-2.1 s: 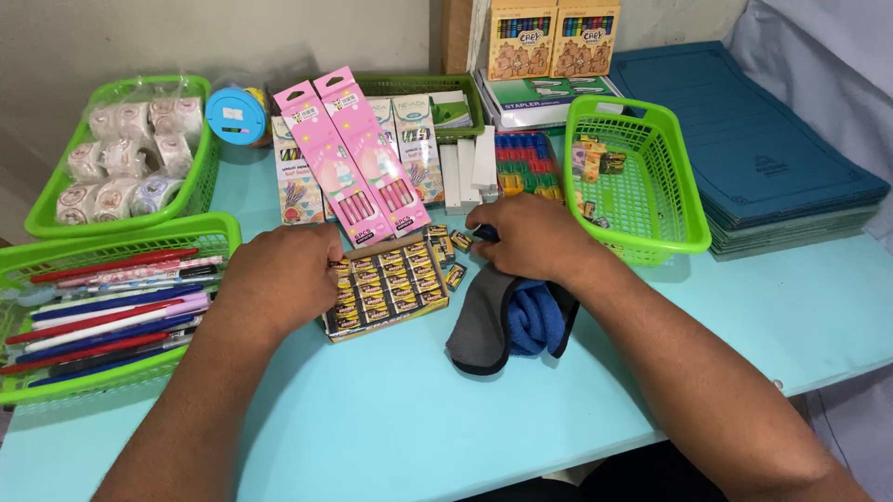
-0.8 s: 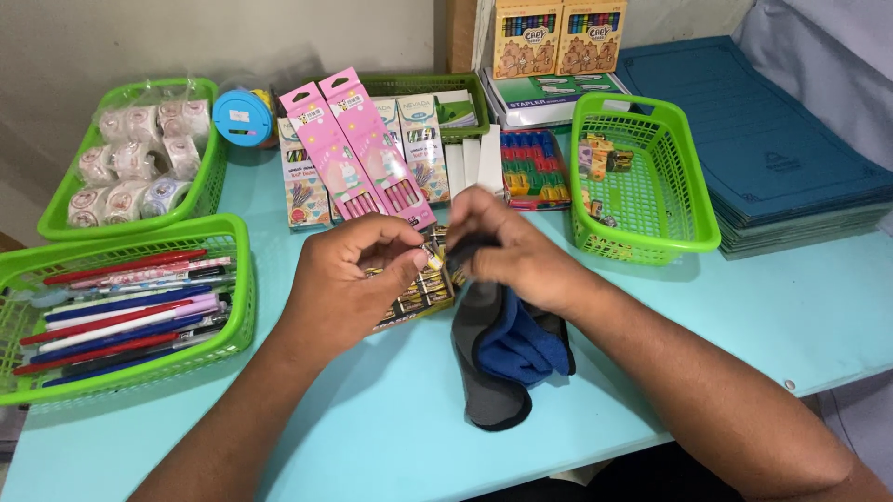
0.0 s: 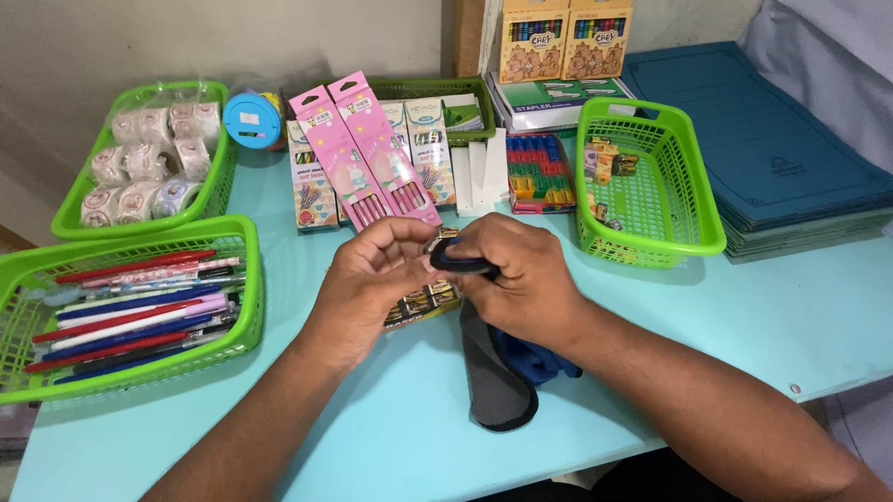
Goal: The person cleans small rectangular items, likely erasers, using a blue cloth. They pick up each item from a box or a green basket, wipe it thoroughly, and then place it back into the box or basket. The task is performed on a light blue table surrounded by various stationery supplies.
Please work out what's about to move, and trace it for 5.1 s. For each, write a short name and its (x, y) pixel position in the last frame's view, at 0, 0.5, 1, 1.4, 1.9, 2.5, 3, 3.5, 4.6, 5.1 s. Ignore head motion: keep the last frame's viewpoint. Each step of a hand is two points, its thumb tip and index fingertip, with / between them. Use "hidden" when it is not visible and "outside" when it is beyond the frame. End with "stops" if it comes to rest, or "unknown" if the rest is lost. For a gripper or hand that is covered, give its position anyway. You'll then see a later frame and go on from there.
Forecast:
blue and grey cloth: (508, 360) (515, 357) (529, 304) (524, 311) (526, 322) (526, 322) (512, 348) (487, 318) (478, 349) (477, 329)
small black and yellow eraser: (437, 247) (443, 264) (348, 271) hidden hidden hidden hidden hidden hidden hidden
small black and yellow eraser: (466, 277) (466, 277) (466, 277) (466, 277) (466, 277) (466, 265) (432, 267) (423, 251) (405, 243) (422, 232)
left hand: (430, 266)/(433, 240) (423, 285)/(421, 259) (343, 285)/(343, 265) (351, 292)/(350, 269) (332, 289)/(348, 257) (380, 285)/(380, 238) (441, 291)/(426, 257) (435, 276)/(408, 233) (411, 260)/(393, 236) (409, 257)/(412, 228)
right hand: (454, 275)/(450, 250) (439, 277)/(429, 270) (486, 223)/(508, 231) (491, 246)/(479, 228) (481, 292)/(459, 270) (474, 281)/(468, 264) (464, 280)/(444, 244) (444, 212)/(434, 209) (408, 263)/(413, 259) (419, 253)/(419, 234)

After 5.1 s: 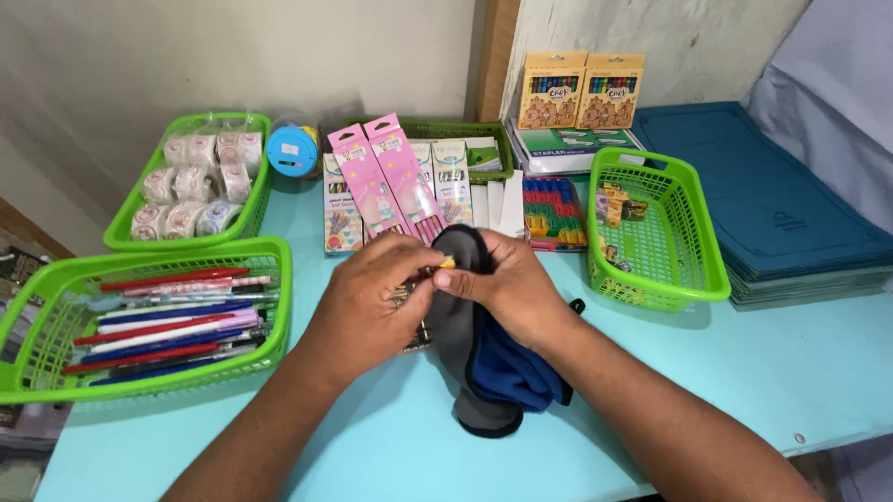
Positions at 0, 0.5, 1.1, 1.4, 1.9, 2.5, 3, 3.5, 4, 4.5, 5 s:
blue and grey cloth: (491, 356) (492, 360) (490, 366) (535, 317) (532, 337) (527, 347) (530, 345) (530, 345) (529, 345) (514, 371) (506, 380)
small black and yellow eraser: (444, 262) (440, 264) (416, 287) (377, 314) hidden hidden hidden hidden hidden hidden hidden
small black and yellow eraser: hidden hidden hidden (474, 281) (474, 281) (474, 281) (474, 281) (474, 282) (470, 278) (429, 285) (441, 295)
left hand: (432, 284)/(437, 258) (428, 275)/(430, 247) (414, 307)/(409, 287) (369, 331)/(372, 307) (373, 330)/(374, 292) (360, 330)/(379, 277) (360, 319)/(378, 277) (365, 326)/(378, 285) (367, 321)/(378, 282) (432, 302)/(432, 270) (449, 322)/(428, 303)
right hand: (440, 281)/(440, 263) (445, 274)/(438, 254) (434, 288)/(442, 280) (599, 152)/(568, 189) (494, 282)/(492, 255) (485, 302)/(461, 257) (485, 301)/(477, 267) (483, 304)/(481, 264) (482, 286)/(481, 270) (448, 296)/(447, 266) (456, 280)/(459, 258)

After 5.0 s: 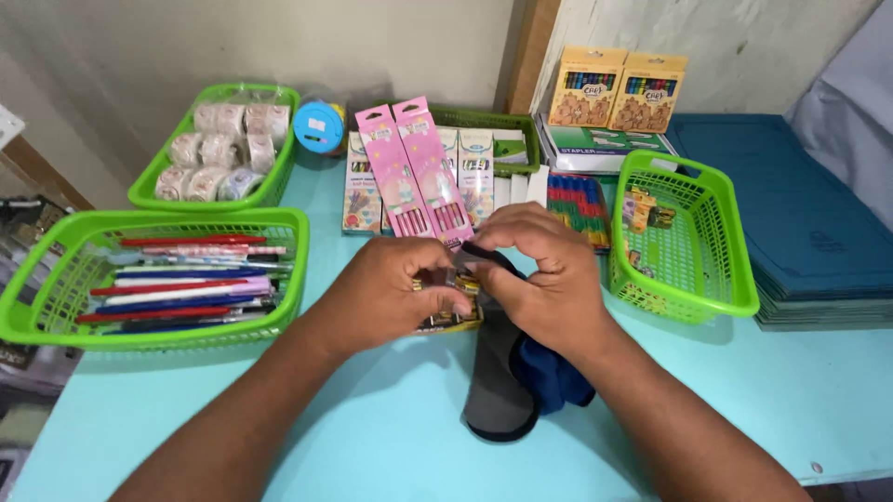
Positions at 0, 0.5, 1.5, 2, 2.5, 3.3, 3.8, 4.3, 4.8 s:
blue and grey cloth: (522, 374) (523, 378) (517, 382) (521, 376) (520, 374) (515, 375) (521, 379) (520, 362) (526, 351)
small black and yellow eraser: (463, 280) (461, 285) (456, 271) (452, 266) (460, 266) (465, 262) (467, 283) (472, 251) (409, 266)
left hand: (467, 310)/(447, 290) (454, 294)/(438, 288) (443, 258)/(449, 274) (440, 251)/(449, 280) (445, 253)/(448, 284) (449, 273)/(452, 259) (452, 282)/(450, 289) (444, 273)/(429, 246) (404, 282)/(400, 256)
right hand: (479, 267)/(485, 245) (467, 298)/(444, 262) (454, 283)/(472, 262) (458, 286)/(470, 258) (452, 289)/(446, 238) (469, 286)/(486, 276) (467, 306)/(458, 262) (480, 261)/(494, 255) (500, 245)/(498, 240)

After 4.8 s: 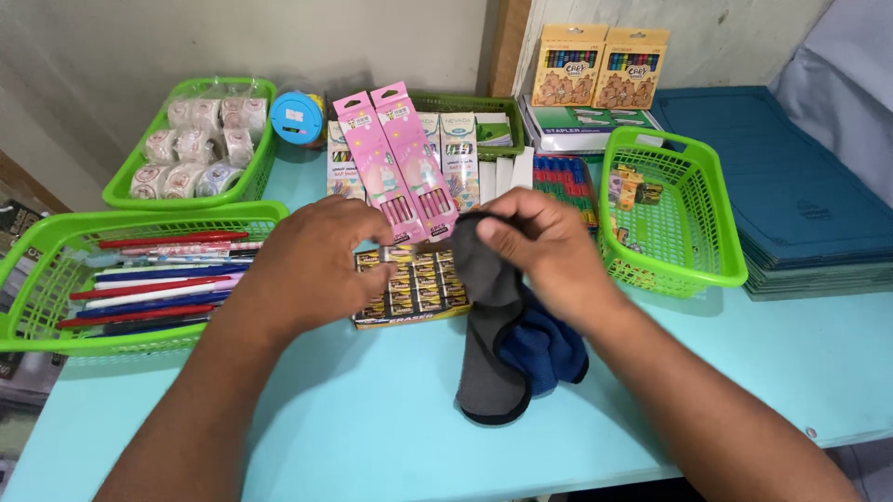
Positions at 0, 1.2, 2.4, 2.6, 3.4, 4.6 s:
blue and grey cloth: (513, 335) (530, 329) (532, 333) (534, 333) (523, 328) (499, 368)
small black and yellow eraser: hidden (482, 257) (482, 257) (488, 255) (458, 279) (442, 283)
left hand: (387, 272)/(381, 245) (360, 303)/(373, 259) (392, 296)/(401, 245) (434, 302)/(441, 265) (474, 301)/(456, 285) (445, 301)/(453, 279)
right hand: (483, 230)/(480, 224) (489, 281)/(478, 230) (484, 281)/(480, 227) (487, 277)/(487, 250) (502, 236)/(513, 216) (458, 296)/(443, 271)

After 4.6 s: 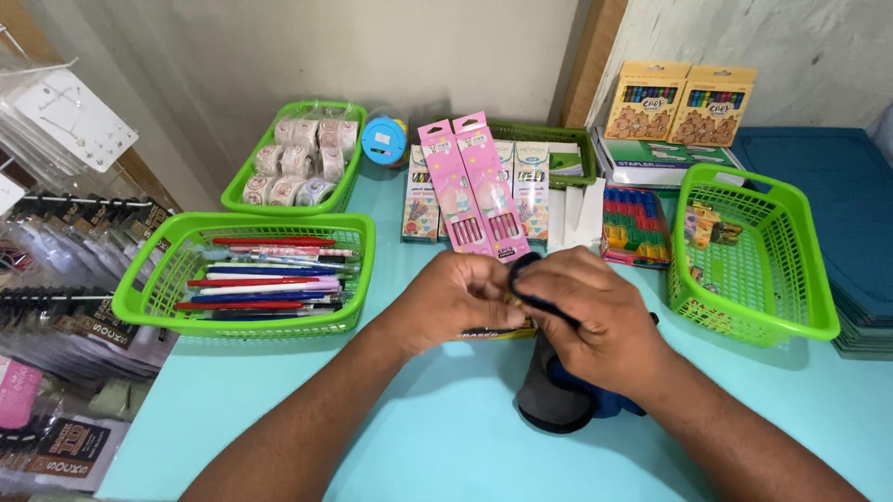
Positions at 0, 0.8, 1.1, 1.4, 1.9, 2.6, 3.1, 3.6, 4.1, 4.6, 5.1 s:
blue and grey cloth: (572, 388) (564, 387) (560, 386) (563, 386) (577, 366) (578, 371) (583, 372) (609, 355) (604, 358) (603, 362) (598, 363)
small black and yellow eraser: (513, 298) hidden hidden hidden (536, 276) (531, 283) (511, 282) hidden hidden hidden hidden
left hand: (515, 317)/(522, 296) (507, 305)/(517, 294) (513, 310)/(522, 294) (513, 306)/(519, 295) (520, 292)/(516, 268) (529, 300)/(532, 274) (507, 297)/(520, 274) (410, 317)/(420, 315) (415, 317)/(429, 318) (429, 312)/(455, 315) (453, 278)/(450, 260)
right hand: (533, 313)/(522, 287) (533, 322)/(519, 284) (535, 317)/(518, 289) (534, 311)/(530, 293) (555, 282)/(542, 258) (546, 287)/(540, 267) (537, 294)/(546, 298) (582, 266)/(610, 276) (559, 288)/(557, 267) (549, 304)/(536, 269) (540, 303)/(534, 271)

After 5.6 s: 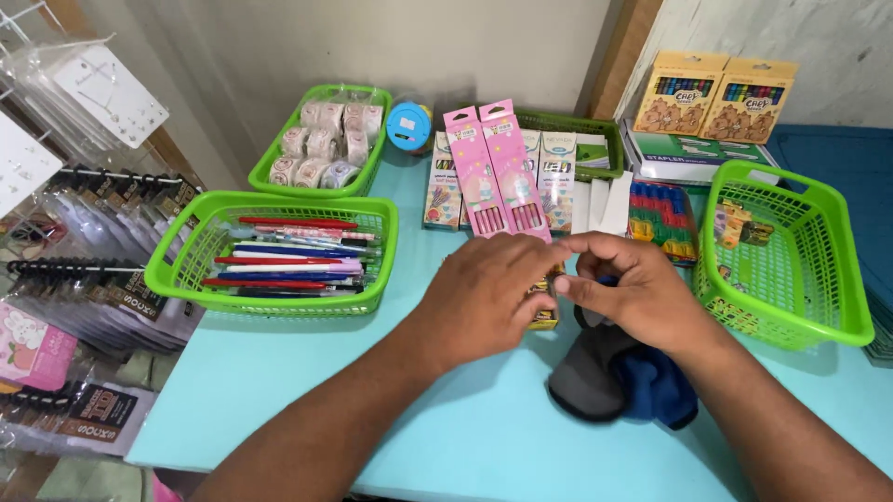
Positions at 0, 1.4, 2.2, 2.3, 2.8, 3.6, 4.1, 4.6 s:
blue and grey cloth: (617, 374) (618, 384) (617, 391) (616, 391) (619, 398) (616, 373) (624, 357) (623, 373)
small black and yellow eraser: (555, 279) (553, 281) (557, 274) (554, 275) (550, 289) (486, 264) (471, 252) (465, 249)
left hand: (551, 307)/(564, 251) (543, 288)/(564, 256) (546, 294)/(562, 254) (549, 294)/(559, 256) (542, 290)/(538, 280) (490, 273)/(492, 255) (500, 259)/(485, 250) (490, 251)/(482, 256)
right hand: (565, 287)/(554, 254) (566, 287)/(544, 262) (558, 292)/(543, 279) (558, 293)/(544, 280) (552, 296)/(545, 263) (597, 268)/(614, 266) (640, 261)/(628, 245) (606, 304)/(577, 286)

